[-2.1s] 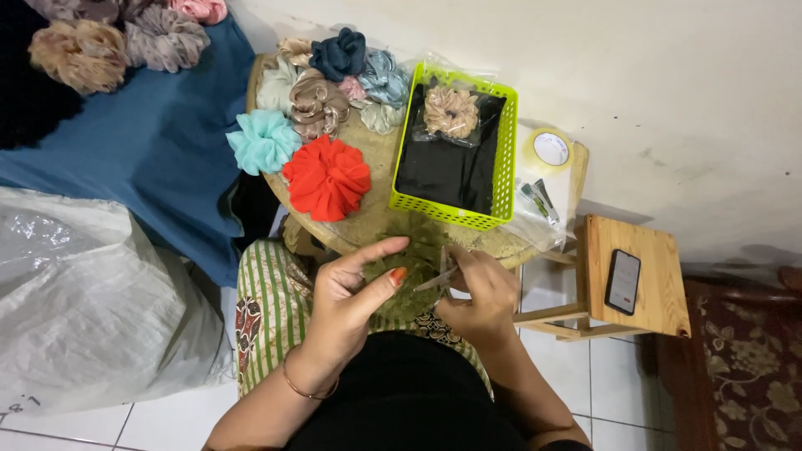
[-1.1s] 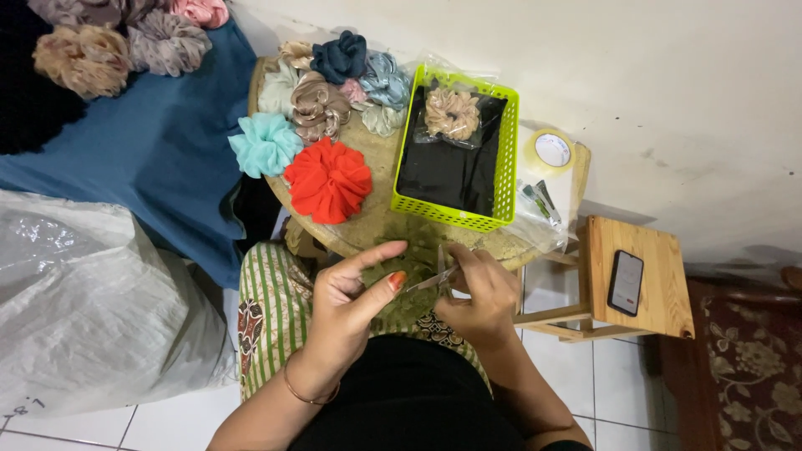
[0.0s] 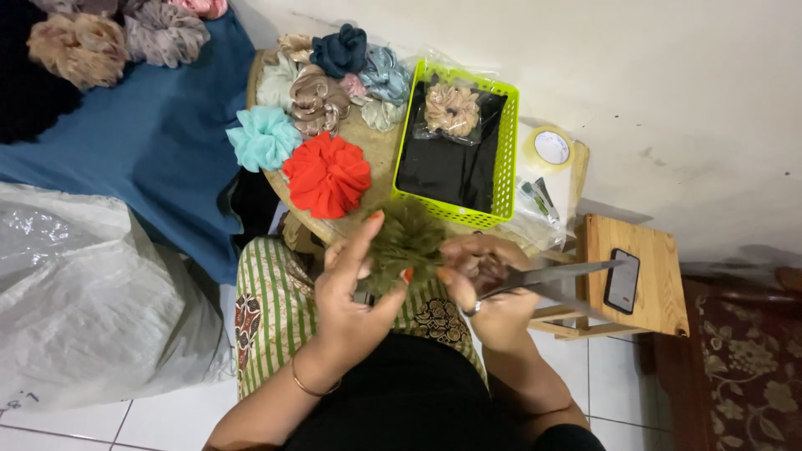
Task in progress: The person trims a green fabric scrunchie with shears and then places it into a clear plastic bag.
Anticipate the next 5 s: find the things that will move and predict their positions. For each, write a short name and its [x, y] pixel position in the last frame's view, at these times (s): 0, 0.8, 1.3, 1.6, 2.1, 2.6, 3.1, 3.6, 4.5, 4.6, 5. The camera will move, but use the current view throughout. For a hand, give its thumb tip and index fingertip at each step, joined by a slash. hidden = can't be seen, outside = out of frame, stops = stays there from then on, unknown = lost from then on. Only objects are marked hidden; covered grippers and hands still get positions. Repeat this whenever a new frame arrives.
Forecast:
olive green fabric scrunchie: [403, 248] [404, 259] [416, 268] [412, 261] [416, 262] [413, 261] [414, 268] [410, 258] [406, 269] [402, 272] [409, 264]
metal shears: [526, 279] [524, 273] [518, 230] [516, 236] [518, 224] [517, 242] [516, 242] [535, 256] [464, 269] [432, 267] [529, 226]
left hand: [404, 274]/[381, 211] [415, 275]/[396, 212] [411, 295]/[408, 229] [422, 277]/[409, 205] [413, 280]/[408, 213] [429, 280]/[413, 213] [417, 297]/[421, 212] [407, 280]/[402, 207] [414, 287]/[400, 207] [417, 295]/[408, 208] [408, 277]/[390, 202]
right hand: [439, 271]/[466, 242] [426, 273]/[452, 241] [445, 249]/[466, 232] [432, 252]/[455, 240] [440, 241]/[463, 228] [434, 262]/[454, 244] [431, 256]/[455, 245] [439, 266]/[466, 240] [427, 267]/[436, 245] [412, 271]/[416, 245] [444, 242]/[463, 208]

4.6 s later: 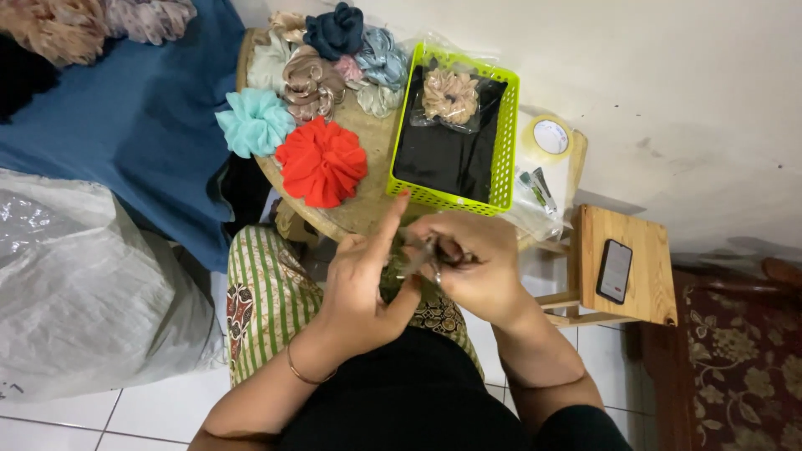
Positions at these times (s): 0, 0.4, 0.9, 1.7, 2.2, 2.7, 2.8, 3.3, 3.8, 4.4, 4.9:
olive green fabric scrunchie: [399, 259] [405, 251] [405, 235] [417, 252] [414, 255] [417, 263] [412, 257] [399, 253] stops
metal shears: [429, 254] [528, 211] [516, 265] [529, 205] [579, 234] [551, 245] [534, 253] [502, 252] [446, 272] [447, 284] [458, 290]
left hand: [414, 283]/[404, 192] [404, 264]/[385, 187] [408, 277]/[380, 185] [414, 272]/[401, 198] [411, 273]/[407, 204] [415, 276]/[413, 222] [419, 284]/[417, 204] [410, 255]/[377, 185] [415, 260]/[381, 190] [412, 254]/[371, 189] [413, 256]/[373, 193]
right hand: [408, 258]/[412, 231] [441, 228]/[460, 193] [439, 267]/[459, 242] [432, 220]/[459, 209] [469, 234]/[491, 213] [448, 255]/[478, 240] [443, 259]/[469, 241] [445, 274]/[465, 252] [427, 291]/[449, 248] [425, 288]/[445, 253] [434, 283]/[440, 276]

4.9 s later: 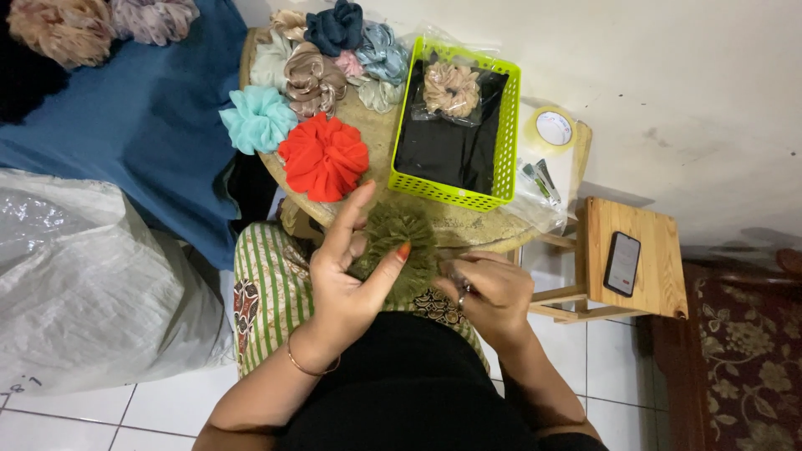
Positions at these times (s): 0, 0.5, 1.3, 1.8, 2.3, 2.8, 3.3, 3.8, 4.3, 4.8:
olive green fabric scrunchie: [399, 248] [401, 257] [404, 255] [406, 253] [414, 259] [408, 263] [406, 255] [407, 258] [402, 254] [398, 247]
metal shears: [459, 284] [452, 253] [511, 248] [490, 247] [534, 224] [525, 230] [512, 219] [442, 266] [465, 271] [438, 273]
left hand: [412, 250]/[372, 186] [422, 265]/[402, 192] [410, 285]/[394, 197] [402, 274]/[394, 200] [408, 282]/[428, 270] [417, 267]/[396, 266] [411, 263]/[428, 244] [416, 267]/[422, 239] [403, 263]/[407, 231] [397, 253]/[395, 218]
right hand: [434, 277]/[440, 270] [415, 245]/[429, 217] [419, 261]/[442, 214] [424, 241]/[446, 216] [434, 247]/[458, 226] [427, 247]/[447, 229] [428, 236]/[444, 206] [437, 283]/[446, 246] [428, 295]/[448, 242] [420, 273]/[436, 235]

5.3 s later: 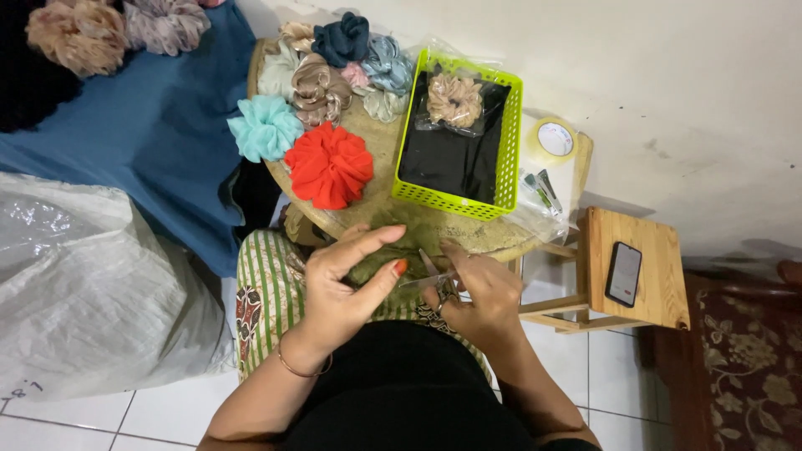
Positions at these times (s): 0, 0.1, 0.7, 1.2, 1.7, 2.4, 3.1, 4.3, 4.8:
metal shears: [439, 276] [439, 276] [440, 282] [437, 278] [437, 278] [438, 278] [463, 276] [470, 295] [501, 219]
left hand: [405, 265]/[401, 232] [407, 264]/[403, 231] [404, 262]/[401, 231] [407, 263]/[403, 231] [407, 262]/[403, 231] [408, 264]/[405, 233] [404, 262]/[399, 231] [410, 272]/[360, 189] [417, 275]/[402, 218]
right hand: [424, 277]/[440, 243] [425, 277]/[439, 244] [408, 287]/[437, 246] [409, 286]/[436, 246] [404, 285]/[437, 244] [408, 286]/[438, 246] [413, 301]/[445, 244] [431, 295]/[431, 256] [420, 232]/[441, 205]

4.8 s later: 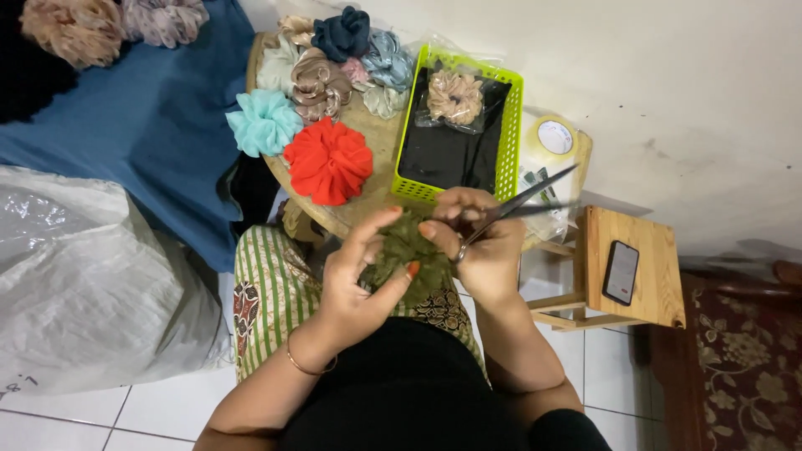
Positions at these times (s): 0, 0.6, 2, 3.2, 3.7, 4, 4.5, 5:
olive green fabric scrunchie: [409, 256] [400, 249] [399, 238] [397, 234] [403, 244] stops
metal shears: [501, 212] [448, 266] [530, 258] [497, 284] [477, 270] [512, 213] [459, 256] [449, 252]
left hand: [417, 266]/[404, 209] [392, 266]/[405, 226] [400, 257]/[377, 188] [402, 267]/[378, 191] [400, 270]/[389, 200] [401, 264]/[413, 226] [393, 262]/[404, 218] [401, 269]/[409, 223]
right hand: [420, 224]/[441, 198] [438, 286]/[455, 241] [433, 245]/[457, 213] [420, 275]/[440, 237] [423, 265]/[426, 220] [417, 237]/[437, 202] [447, 278]/[463, 236] [446, 264]/[450, 253]

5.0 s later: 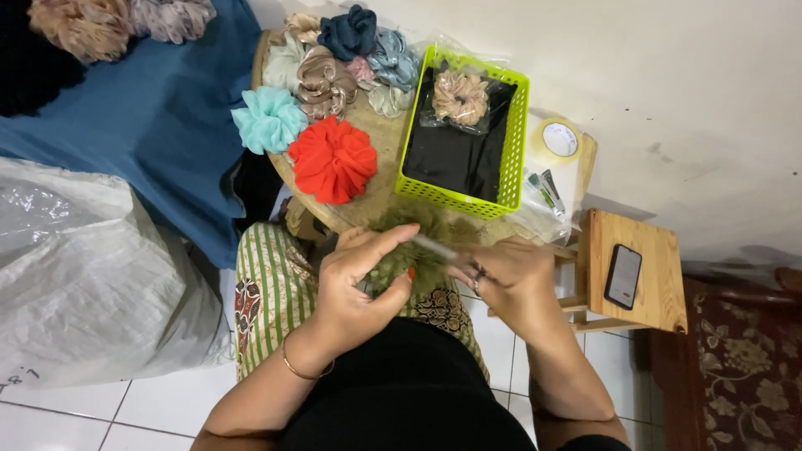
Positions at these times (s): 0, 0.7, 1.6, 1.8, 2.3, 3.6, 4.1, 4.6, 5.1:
metal shears: [454, 257] [549, 260] [508, 214] [499, 223] [476, 271] [438, 271] [424, 277] [493, 255] [475, 281]
left hand: [406, 273]/[415, 227] [403, 277]/[400, 214] [406, 284]/[407, 290] [419, 269]/[381, 295] [415, 267]/[422, 241] [440, 288]/[443, 273] [437, 281]/[439, 280] [405, 275]/[403, 208] [399, 259]/[388, 193]
right hand: [451, 268]/[455, 257] [464, 264]/[483, 231] [432, 247]/[448, 213] [424, 252]/[438, 219] [451, 287]/[465, 239] [430, 276]/[447, 272] [432, 295]/[437, 272] [458, 267]/[469, 236] [451, 302]/[463, 261]

